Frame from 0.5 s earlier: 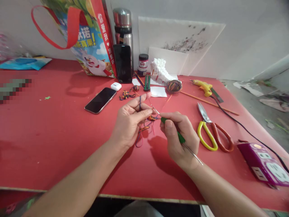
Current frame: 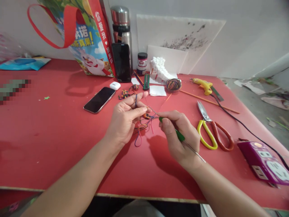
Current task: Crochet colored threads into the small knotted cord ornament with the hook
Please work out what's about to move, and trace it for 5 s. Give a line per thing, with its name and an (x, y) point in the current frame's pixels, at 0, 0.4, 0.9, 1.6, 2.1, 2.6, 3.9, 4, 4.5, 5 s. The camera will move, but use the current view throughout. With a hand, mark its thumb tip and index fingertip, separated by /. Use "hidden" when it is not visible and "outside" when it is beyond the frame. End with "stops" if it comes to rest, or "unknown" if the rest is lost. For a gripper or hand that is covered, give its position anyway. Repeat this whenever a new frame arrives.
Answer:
green-handled crochet hook: (175, 131) (176, 129) (176, 129) (174, 129) (173, 130) (174, 128) (177, 130) (177, 130) (181, 128) (183, 122)
left hand: (152, 107)/(148, 94) (150, 109)/(148, 99) (149, 109)/(147, 102) (149, 109)/(147, 99) (152, 109)/(149, 96) (152, 111)/(150, 96) (152, 110)/(152, 99) (151, 109)/(151, 99) (150, 111)/(151, 99) (158, 112)/(156, 98)
right hand: (163, 121)/(157, 117) (164, 120)/(157, 119) (164, 120)/(157, 119) (162, 120)/(156, 119) (162, 120)/(156, 119) (162, 118)/(156, 118) (164, 121)/(157, 118) (164, 120)/(158, 118) (166, 121)/(160, 122) (172, 112)/(165, 114)

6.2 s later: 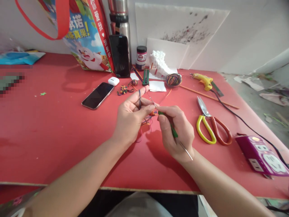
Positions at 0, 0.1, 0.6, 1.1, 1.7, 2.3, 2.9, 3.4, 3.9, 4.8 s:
green-handled crochet hook: (171, 125) (170, 124) (173, 125) (177, 125) (181, 124) (180, 123) (177, 123) (178, 124) stops
small multicolored knotted cord ornament with trailing thread: (153, 113) (152, 114) (152, 114) (147, 113) (146, 113) (145, 113) stops
left hand: (159, 103)/(151, 87) (160, 106)/(152, 89) (160, 105)/(154, 89) (153, 103)/(150, 89) (151, 105)/(150, 95) (150, 106)/(149, 93) (152, 106)/(150, 92) (150, 106)/(148, 94) (153, 107)/(151, 93) (150, 107)/(148, 92)
right hand: (159, 117)/(154, 110) (159, 116)/(153, 112) (162, 118)/(156, 111) (165, 117)/(157, 113) (167, 116)/(161, 116) (166, 115)/(160, 117) (164, 116)/(157, 115) (164, 116)/(158, 117) (164, 115)/(158, 116) (166, 116)/(158, 118)

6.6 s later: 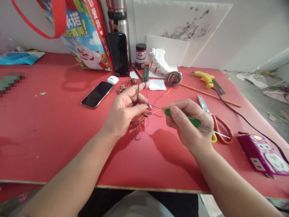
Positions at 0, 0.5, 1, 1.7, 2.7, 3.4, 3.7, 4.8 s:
green-handled crochet hook: (184, 118) (182, 117) (178, 114) (178, 105) stops
small multicolored knotted cord ornament with trailing thread: (145, 113) (146, 114) (156, 115) (163, 111) (165, 112) (165, 113) (169, 111) (161, 109)
left hand: (150, 104)/(150, 85) (154, 106)/(152, 85) (163, 109)/(154, 89) (167, 118)/(164, 103) (167, 117)/(162, 105) (167, 113)/(161, 103) (166, 109)/(164, 104) (163, 108)/(160, 103)
right hand: (169, 109)/(164, 113) (170, 106)/(163, 110) (163, 107)/(163, 106) (170, 96)/(164, 98) (169, 96)/(165, 101) (169, 97)/(165, 102) (169, 97)/(166, 99) (166, 100)/(167, 101)

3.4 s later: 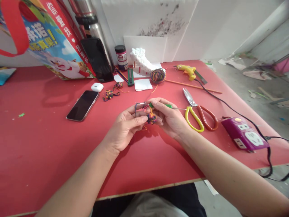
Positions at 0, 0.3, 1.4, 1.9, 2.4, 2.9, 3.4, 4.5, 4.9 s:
green-handled crochet hook: (162, 106) (162, 105) (163, 106) (163, 106) (164, 106) (166, 105) (170, 102) (167, 105) (167, 106)
small multicolored knotted cord ornament with trailing thread: (151, 116) (155, 113) (146, 112) (149, 116) (151, 118) (152, 117) (156, 112) (154, 117) (153, 118)
left hand: (152, 117)/(147, 106) (150, 113)/(150, 106) (147, 112)/(145, 106) (153, 118)/(147, 117) (155, 122)/(148, 120) (155, 120)/(146, 120) (104, 91)/(108, 100) (140, 117)/(147, 122) (135, 112)/(144, 114)
right hand: (151, 101)/(150, 104) (152, 100)/(151, 101) (149, 103)/(151, 103) (147, 106)/(150, 105) (149, 106)/(152, 106) (150, 104)/(154, 104) (157, 101)/(161, 100) (152, 104)/(155, 104) (150, 105)/(155, 105)

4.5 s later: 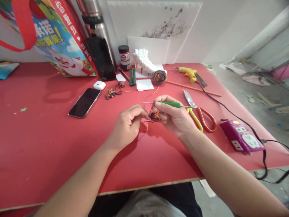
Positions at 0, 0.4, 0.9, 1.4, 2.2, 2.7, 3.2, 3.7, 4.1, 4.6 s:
green-handled crochet hook: (169, 104) (169, 105) (166, 110) (161, 113) (164, 112) (158, 118) (160, 114) (166, 113) (166, 111) (167, 108)
small multicolored knotted cord ornament with trailing thread: (155, 116) (154, 117) (151, 121) (145, 119) (147, 120) (139, 122) (145, 119) (142, 117) (141, 120) (147, 116)
left hand: (141, 116)/(148, 121) (137, 111)/(145, 113) (151, 114)/(155, 119) (150, 110)/(148, 109) (147, 118)/(146, 111) (143, 118)/(139, 117) (143, 116)/(144, 110) (145, 107)/(152, 107) (145, 108)/(150, 109) (152, 117)/(149, 108)
right hand: (154, 103)/(157, 103) (153, 104)/(156, 104) (148, 108)/(152, 109) (142, 111)/(147, 109) (148, 108)/(150, 109) (142, 117)/(146, 112) (144, 111)/(146, 110) (153, 106)/(150, 107) (154, 105)/(152, 107) (155, 101)/(153, 104)

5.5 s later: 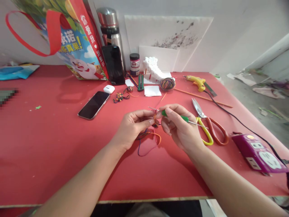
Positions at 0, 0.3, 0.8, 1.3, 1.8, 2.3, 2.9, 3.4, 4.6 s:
green-handled crochet hook: (176, 116) (175, 116) (172, 119) (171, 119) (173, 118) (172, 119) (171, 120) (172, 119) (170, 121)
left hand: (160, 121)/(158, 115) (159, 120)/(157, 114) (159, 118)/(156, 115) (158, 116)/(155, 116) (159, 124)/(157, 114) (159, 121)/(158, 115) (155, 118)/(155, 118) (156, 115)/(157, 115) (154, 114)/(154, 110)
right hand: (165, 108)/(161, 112) (164, 108)/(162, 112) (160, 111)/(158, 115) (160, 110)/(157, 115) (161, 109)/(159, 114) (160, 110)/(157, 114) (160, 112)/(157, 117) (160, 111)/(158, 114) (159, 114)/(156, 114)

